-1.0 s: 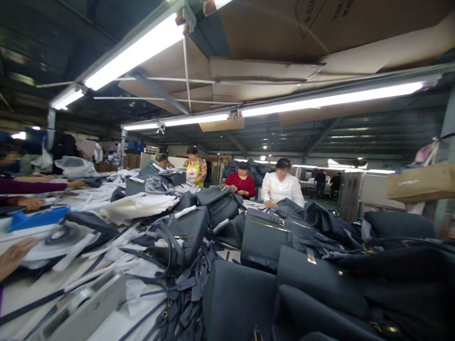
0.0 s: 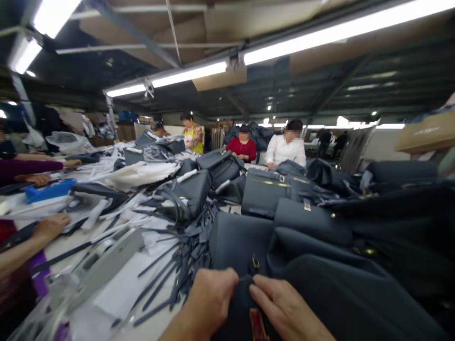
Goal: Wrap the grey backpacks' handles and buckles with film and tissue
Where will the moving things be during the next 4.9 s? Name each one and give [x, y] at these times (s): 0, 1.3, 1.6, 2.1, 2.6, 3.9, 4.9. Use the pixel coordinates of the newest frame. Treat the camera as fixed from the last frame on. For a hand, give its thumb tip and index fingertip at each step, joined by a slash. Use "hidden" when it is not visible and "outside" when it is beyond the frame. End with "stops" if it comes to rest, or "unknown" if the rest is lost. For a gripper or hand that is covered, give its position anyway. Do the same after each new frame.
grey flap backpack with wrapped handle: [240, 270] [262, 336] [260, 337] outside outside outside outside
soft grey backpack: [341, 289] [373, 322] [381, 317] outside stops
left hand: [241, 289]/[241, 296] outside outside [203, 290]/[195, 312] outside outside outside
right hand: [253, 291]/[255, 313] [300, 304]/[289, 279] [309, 299]/[297, 288] [298, 322]/[289, 302] outside [203, 331]/[204, 332] [204, 329]/[205, 330]

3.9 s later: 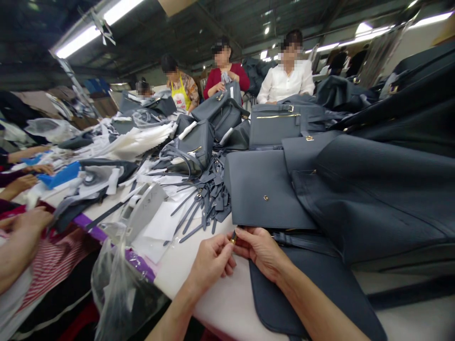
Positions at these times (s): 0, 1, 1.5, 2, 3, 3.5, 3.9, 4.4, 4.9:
grey flap backpack with wrapped handle: [277, 227] [276, 228] [282, 229] [280, 227] [289, 229] [280, 228] [284, 225] [447, 217] [364, 262]
left hand: [236, 245]/[230, 254] [230, 270]/[219, 282] [236, 243]/[233, 255] [217, 245]/[235, 226] [256, 283]/[295, 261] [225, 227]/[266, 226] [242, 208]/[257, 208] [304, 258]/[320, 211] [272, 220]/[280, 236]
right hand: [233, 228]/[233, 231] [234, 228]/[234, 230] [236, 230]/[234, 232] [248, 249]/[248, 248] [350, 201]/[342, 204] unknown

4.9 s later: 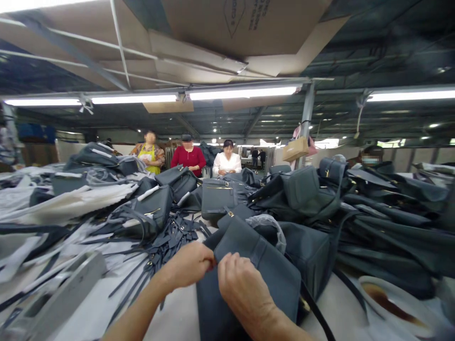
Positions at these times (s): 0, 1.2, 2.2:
grey flap backpack with wrapped handle: [252, 279] [207, 276] [210, 274]
left hand: [212, 265]/[216, 276] [218, 206]/[221, 207] [223, 205]/[213, 219]

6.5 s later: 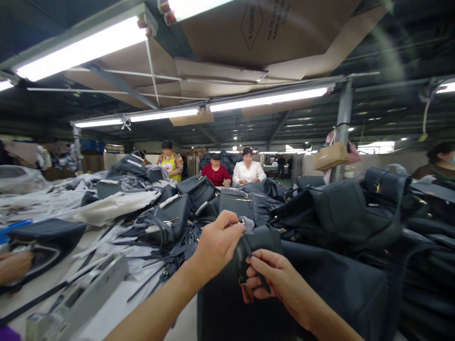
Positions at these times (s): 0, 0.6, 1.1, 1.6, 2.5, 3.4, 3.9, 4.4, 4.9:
grey leather tag strap with gold charm: [255, 265] [245, 248] [246, 247] [245, 245] [241, 248] [245, 280] [245, 288] [247, 291] [243, 280]
left hand: [237, 232]/[246, 236] [242, 243]/[240, 244] [250, 256]/[249, 257] [243, 257]/[245, 256] [245, 259]/[246, 258] [247, 274]/[243, 257] [248, 261]/[246, 264] [255, 274]/[250, 271] [252, 268]/[249, 276]
right hand: [245, 257]/[248, 266] [249, 263]/[246, 257] [245, 254]/[251, 240] [250, 254]/[254, 248] [245, 260]/[246, 257] [242, 276]/[257, 282] [244, 321]/[260, 320] [255, 329]/[254, 312] outside

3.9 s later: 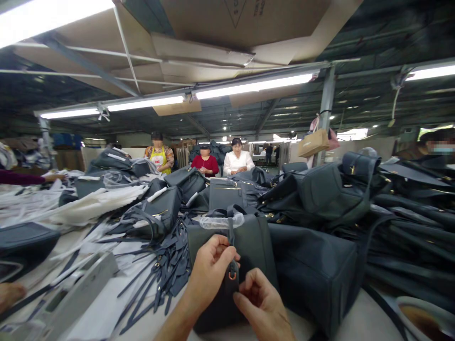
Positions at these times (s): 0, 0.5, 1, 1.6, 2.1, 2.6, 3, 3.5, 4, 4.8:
grey leather tag strap with gold charm: [233, 270] [235, 272] [231, 263] [227, 262] [229, 266] [228, 267] [224, 276] [219, 269] [217, 272] [214, 272]
white tissue sheet: hidden outside outside outside outside [392, 335] [254, 301] [233, 269] [220, 273] [218, 264]
left hand: [235, 246]/[234, 248] [242, 256]/[238, 255] [239, 251]/[237, 258] [231, 254]/[229, 253] [236, 256]/[234, 266] [235, 260]/[233, 263] [226, 264]/[224, 279] [218, 266]/[223, 279] [220, 268]/[219, 280] [215, 266]/[205, 240]
right hand: [233, 300]/[248, 297] [242, 305]/[242, 291] [423, 322]/[426, 327] outside outside [410, 321]/[399, 314] [266, 282]/[253, 266] [242, 255]/[234, 247] [230, 249]/[224, 246] [214, 233]/[218, 241]

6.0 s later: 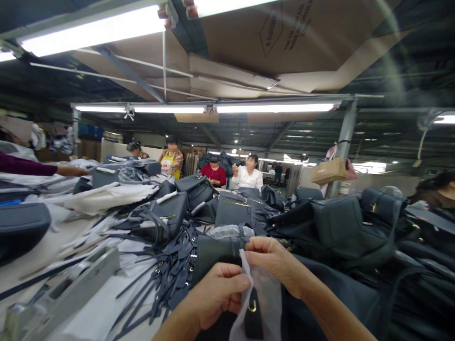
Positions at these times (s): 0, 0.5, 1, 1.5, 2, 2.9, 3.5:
grey leather tag strap with gold charm: [252, 301] [261, 305] [257, 304] [244, 300] [245, 301] [269, 295] [257, 286]
white tissue sheet: [259, 298] [267, 298] [263, 298] [252, 301] [257, 302] [276, 290] [259, 293]
left hand: [256, 279]/[260, 291] [261, 272]/[263, 281] [257, 271]/[258, 286] [249, 273]/[246, 292] [253, 308]/[251, 327] [268, 278]/[265, 290] [257, 258]/[257, 258]
right hand: [240, 257]/[250, 263] [304, 298]/[268, 280] [294, 319]/[278, 303] [246, 254]/[251, 237] [244, 255]/[250, 229] [275, 319]/[262, 318] unknown

